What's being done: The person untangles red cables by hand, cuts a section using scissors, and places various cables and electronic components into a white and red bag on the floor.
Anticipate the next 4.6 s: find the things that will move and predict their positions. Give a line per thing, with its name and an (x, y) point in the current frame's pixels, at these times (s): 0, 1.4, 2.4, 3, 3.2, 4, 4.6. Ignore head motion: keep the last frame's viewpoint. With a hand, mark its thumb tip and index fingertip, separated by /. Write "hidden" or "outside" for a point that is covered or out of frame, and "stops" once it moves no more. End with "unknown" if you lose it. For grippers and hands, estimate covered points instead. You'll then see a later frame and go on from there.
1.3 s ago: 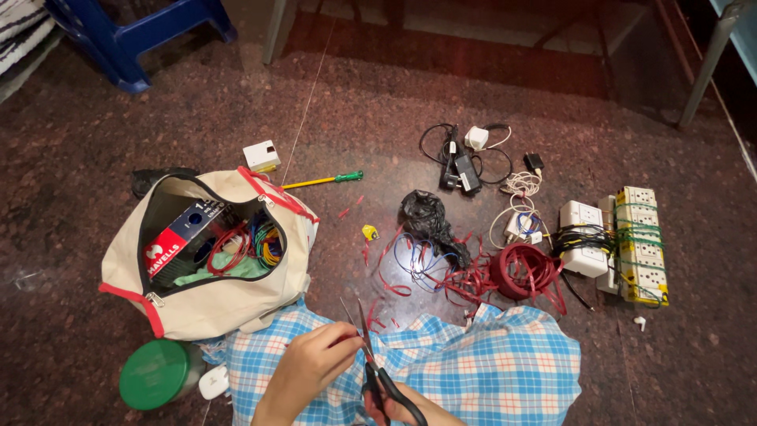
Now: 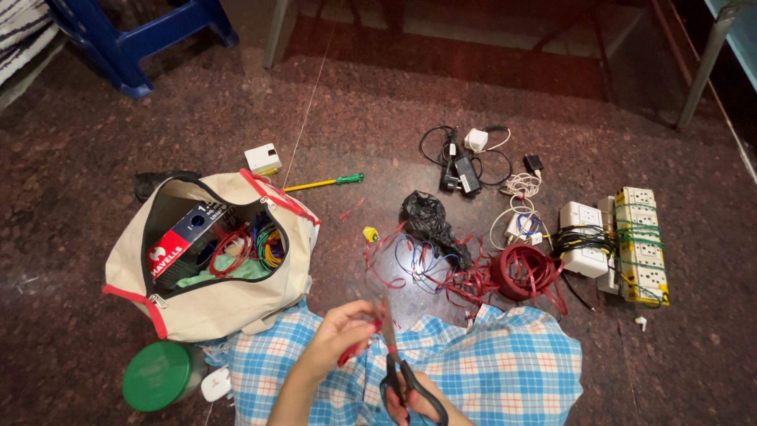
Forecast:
black-handled scissors: (395, 364) (410, 326) (410, 330) (405, 297) (404, 300) (401, 286) (401, 286)
small red wire coil: (356, 343) (374, 317) (363, 320) (359, 315) (351, 320) (337, 319) (241, 253)
left hand: (373, 329)/(384, 315) (399, 304)/(398, 304) (383, 303)/(385, 302) (345, 300)/(357, 267) (340, 299)/(343, 264) (327, 297)/(323, 272) (233, 288)/(204, 272)
right hand: (419, 399)/(398, 406) (426, 342)/(408, 369) (417, 349)/(415, 377) (404, 328)/(406, 322) (405, 324)/(408, 319) (354, 309)/(349, 307) (255, 250)/(257, 243)

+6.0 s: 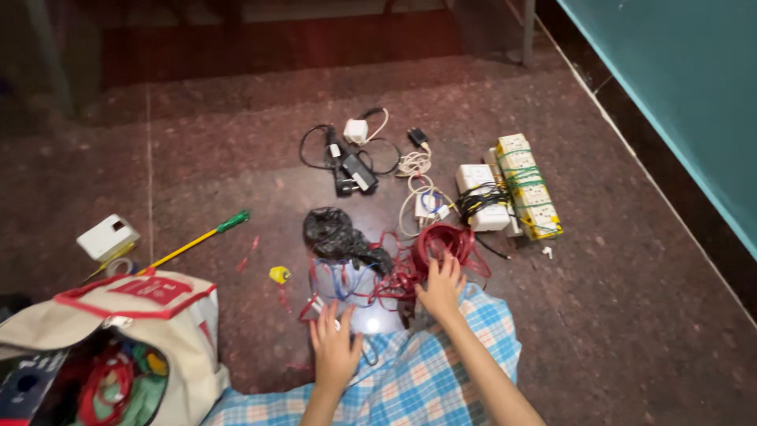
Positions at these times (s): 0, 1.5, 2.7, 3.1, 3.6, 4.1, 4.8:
black charger with white cable: (415, 157) (412, 161) (404, 188) (394, 283) (365, 312) (317, 365) (286, 363)
left hand: (360, 333)/(349, 304) (331, 291)/(327, 276) (338, 304)/(329, 277) (349, 322)/(322, 283) (322, 356)/(308, 340) (240, 362)/(232, 340) (287, 359)/(278, 337)
right hand: (417, 288)/(432, 257) (420, 180)/(420, 156) (412, 190)/(406, 178) (396, 270)/(375, 274) (367, 302)/(343, 305) (331, 356)/(321, 350) (298, 354)/(301, 338)

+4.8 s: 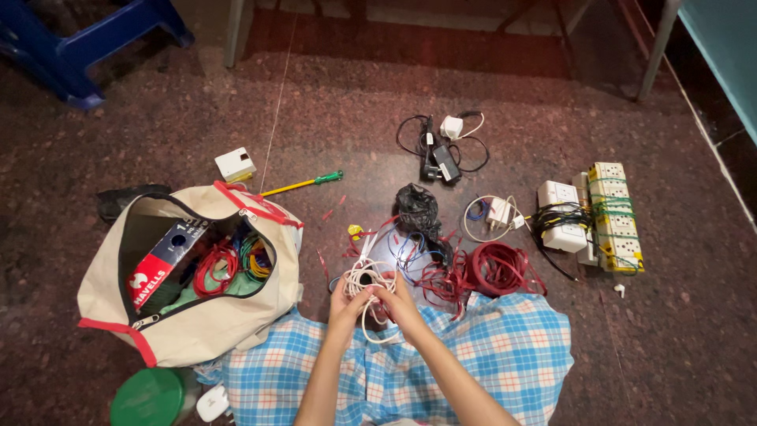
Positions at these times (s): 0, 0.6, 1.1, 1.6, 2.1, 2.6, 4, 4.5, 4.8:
black charger with white cable: (370, 288) (370, 300) (370, 307) (371, 308) (361, 311) (363, 313) (367, 309) (370, 300) (353, 302)
left hand: (369, 289)/(363, 272) (359, 298)/(364, 272) (357, 306)/(365, 279) (366, 303)/(356, 282) (353, 296)/(346, 290) (355, 299)/(345, 304) (368, 322)/(356, 292) (354, 311)/(342, 293) (323, 302)/(324, 287)
right hand: (377, 289)/(380, 279) (373, 286)/(370, 276) (370, 291)/(364, 281) (369, 293)/(365, 282) (380, 292)/(366, 285) (379, 293)/(367, 283) (374, 296)/(377, 280) (388, 273)/(371, 274) (372, 300)/(362, 285)

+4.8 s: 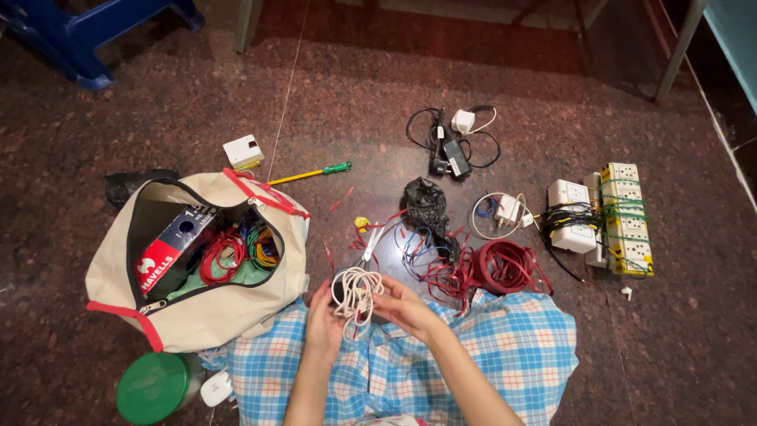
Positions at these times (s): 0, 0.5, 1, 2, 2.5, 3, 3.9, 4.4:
black charger with white cable: (357, 295) (360, 286) (377, 290) (333, 287) (239, 267) (239, 275) (221, 274) (222, 274)
left hand: (327, 293)/(329, 279) (363, 300)/(331, 261) (375, 305)/(351, 263) (328, 303)/(310, 250) (233, 270)/(199, 256) (223, 288)/(208, 271) (239, 280)/(230, 271) (233, 269)/(222, 256)
right hand: (377, 293)/(366, 278) (390, 279)/(381, 266) (404, 275)/(371, 279) (326, 292)/(328, 260) (220, 254)/(232, 244) (232, 272)/(246, 254) (240, 280)/(241, 272) (257, 270)/(239, 254)

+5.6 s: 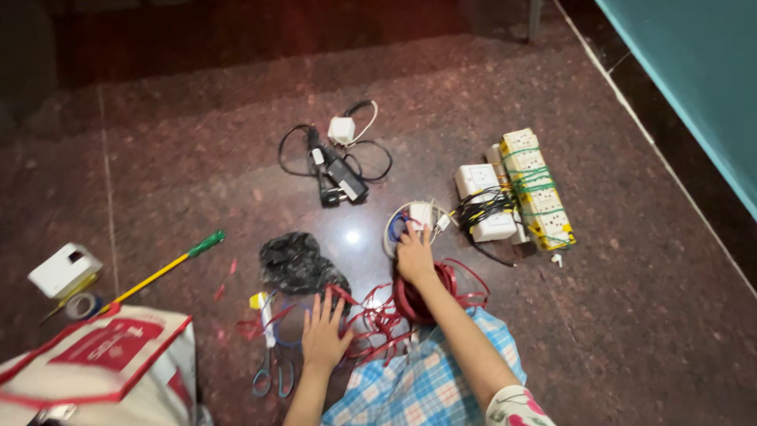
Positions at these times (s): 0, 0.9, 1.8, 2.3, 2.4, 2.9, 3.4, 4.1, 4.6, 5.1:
small blue wire coil: (401, 227) (395, 314) (291, 411) (287, 408) (287, 403) outside outside outside outside outside
left hand: (352, 332)/(342, 297) (299, 394)/(300, 378) (268, 409)/(281, 389) (260, 416)/(275, 394) (249, 413)/(271, 395) outside outside outside outside (288, 382)/(280, 356)
right hand: (402, 254)/(402, 249) (412, 303)/(407, 293) (329, 384)/(302, 388) (308, 398)/(296, 377) (308, 396)/(297, 375) outside/(217, 419) outside (50, 424)/(65, 407) outside (352, 369)/(359, 341)

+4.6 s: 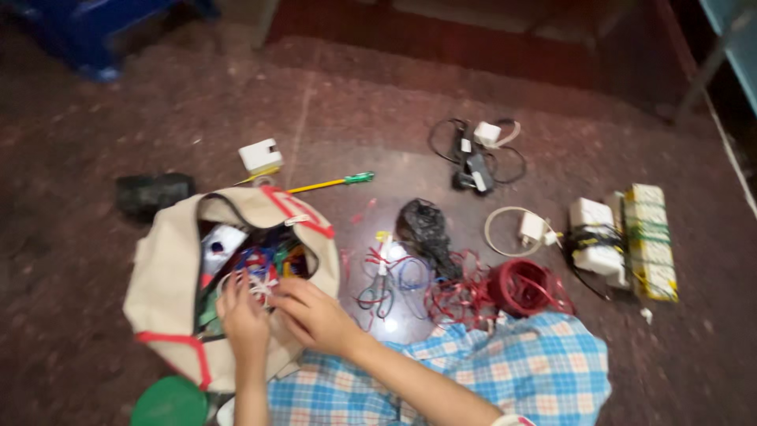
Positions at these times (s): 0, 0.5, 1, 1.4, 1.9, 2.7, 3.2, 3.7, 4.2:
crumpled black plastic bag: (425, 233) (425, 233) (425, 233) (425, 219) (485, 182) (571, 185) stops
loose blue wire: (413, 276) (413, 276) (413, 276) (413, 276) (415, 286) (417, 286) (425, 282) (451, 312) (454, 313)
thin red ribbon strand: hidden hidden hidden hidden (396, 277) (396, 277) (417, 263) (446, 252) (443, 262)
left hand: (252, 297)/(246, 271) (431, 294)/(436, 270) (410, 293)/(418, 281) (404, 318)/(413, 302) (405, 315)/(414, 301) (405, 322)/(418, 308) (363, 285)/(366, 279) (394, 296)/(381, 271) (424, 300)/(420, 297)
right hand: (290, 315)/(278, 298) (456, 322)/(468, 302) (484, 291)/(505, 271) (439, 260)/(439, 244) (499, 208)/(506, 196) (419, 306)/(412, 290) (487, 280)/(488, 279) (526, 282)/(523, 281) (477, 290)/(479, 290)

